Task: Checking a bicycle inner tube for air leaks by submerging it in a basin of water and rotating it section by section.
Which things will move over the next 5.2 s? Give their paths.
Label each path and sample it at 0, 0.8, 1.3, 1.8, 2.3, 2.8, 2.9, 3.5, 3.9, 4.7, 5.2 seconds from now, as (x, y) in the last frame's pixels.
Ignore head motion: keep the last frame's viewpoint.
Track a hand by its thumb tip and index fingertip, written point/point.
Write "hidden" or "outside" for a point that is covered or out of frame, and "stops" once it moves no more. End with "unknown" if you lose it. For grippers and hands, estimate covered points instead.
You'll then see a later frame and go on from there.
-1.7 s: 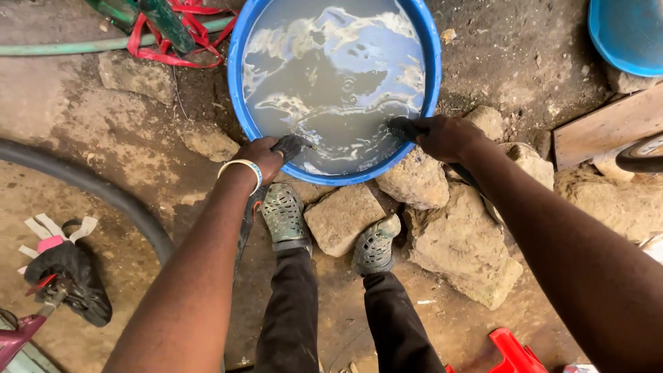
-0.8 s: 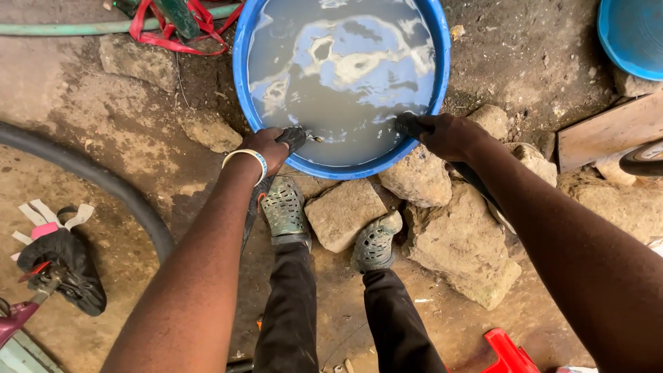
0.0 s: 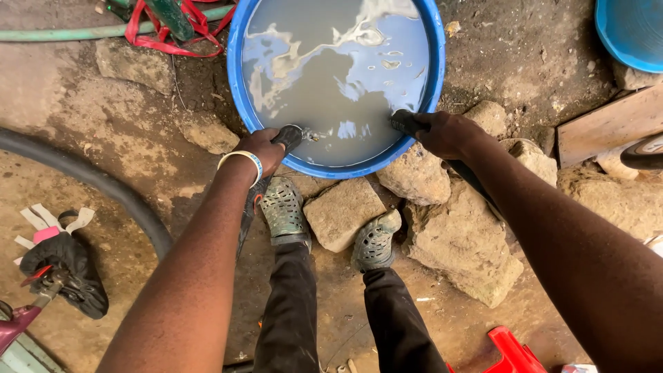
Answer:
black bicycle inner tube with red patch: (405, 122) (404, 122) (348, 118) (386, 111) (448, 126) (388, 138) (350, 140) (333, 153) (339, 129) (370, 133) (375, 132)
left hand: (283, 144)/(276, 132) (282, 144)/(276, 132) (272, 160)/(266, 142) (187, 226)/(194, 221) (283, 224)/(267, 197) (250, 192)/(267, 164) (249, 181)/(266, 158) (251, 174)/(256, 158) (270, 140)/(280, 128) (283, 138)/(282, 136) (283, 135)/(283, 134)
right hand: (418, 135)/(415, 118) (419, 135)/(413, 118) (432, 150)/(428, 131) (561, 198)/(552, 163) (618, 229)/(624, 195) (469, 176)/(497, 153) (417, 152)/(426, 115) (396, 169)/(399, 143) (406, 139)/(397, 112) (392, 140)/(397, 135) (391, 140)/(394, 130)

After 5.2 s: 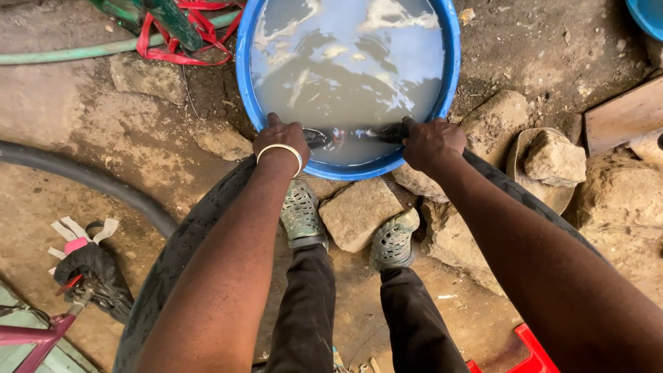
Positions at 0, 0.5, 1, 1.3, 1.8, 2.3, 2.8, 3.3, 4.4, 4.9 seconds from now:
black bicycle inner tube with red patch: (390, 133) (393, 132) (394, 132) (393, 131) (350, 163) (356, 205) outside hidden hidden hidden
left hand: (296, 141)/(296, 140) (297, 142)/(297, 140) (297, 142)/(297, 139) (297, 141)/(298, 138) (276, 190)/(264, 165) (288, 233)/(270, 186) outside unknown
right hand: (407, 139)/(408, 128) (406, 139)/(410, 128) (407, 138)/(410, 125) (406, 138)/(411, 123) (429, 181)/(417, 148) (499, 253)/(474, 186) outside/(561, 372) unknown

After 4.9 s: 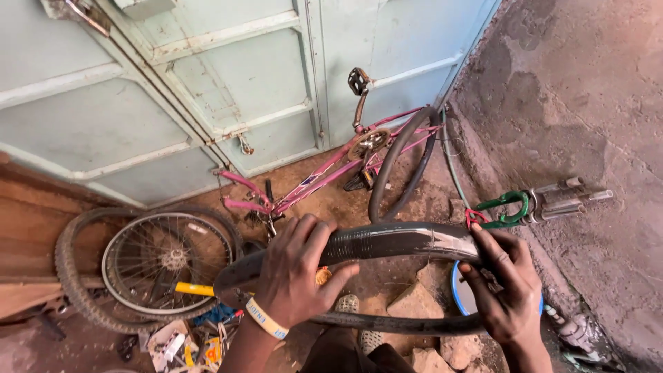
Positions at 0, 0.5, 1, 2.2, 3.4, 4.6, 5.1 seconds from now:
black bicycle inner tube with red patch: (394, 239) (372, 265) (304, 296) outside outside hidden hidden
left hand: (355, 265)/(336, 231) (322, 316)/(308, 296) (277, 365)/(255, 346) outside outside unknown
right hand: (466, 266)/(477, 228) (446, 280)/(455, 253) (377, 326)/(367, 310) outside outside outside (230, 328)/(232, 321)

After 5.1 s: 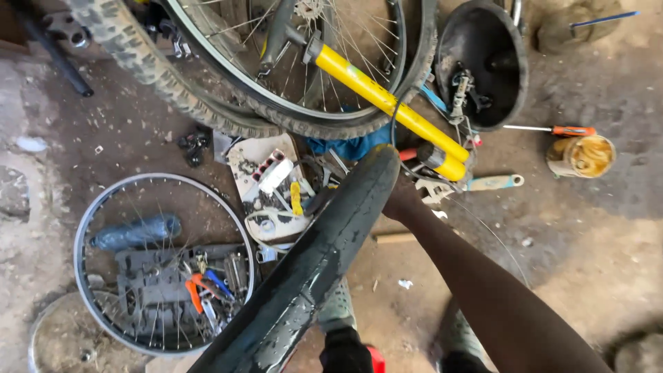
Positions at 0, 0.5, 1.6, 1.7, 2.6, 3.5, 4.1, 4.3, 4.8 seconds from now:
black bicycle inner tube with red patch: hidden (330, 199) (42, 159) hidden outside outside outside outside outside
small screwdriver with thick red handle: (407, 154) hidden outside outside outside outside outside outside outside
right hand: (380, 184)/(383, 173) (384, 165)/(382, 154) outside outside outside outside outside outside outside

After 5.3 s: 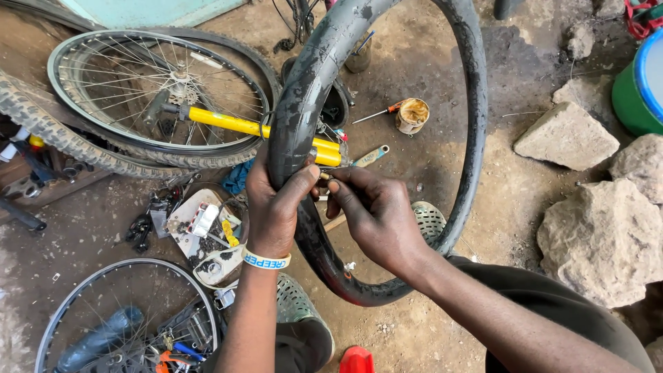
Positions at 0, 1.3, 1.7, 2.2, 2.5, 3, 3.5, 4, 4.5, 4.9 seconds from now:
black bicycle inner tube with red patch: (296, 112) (298, 110) (299, 107) (302, 103) (302, 102) (304, 102) (308, 103) stops

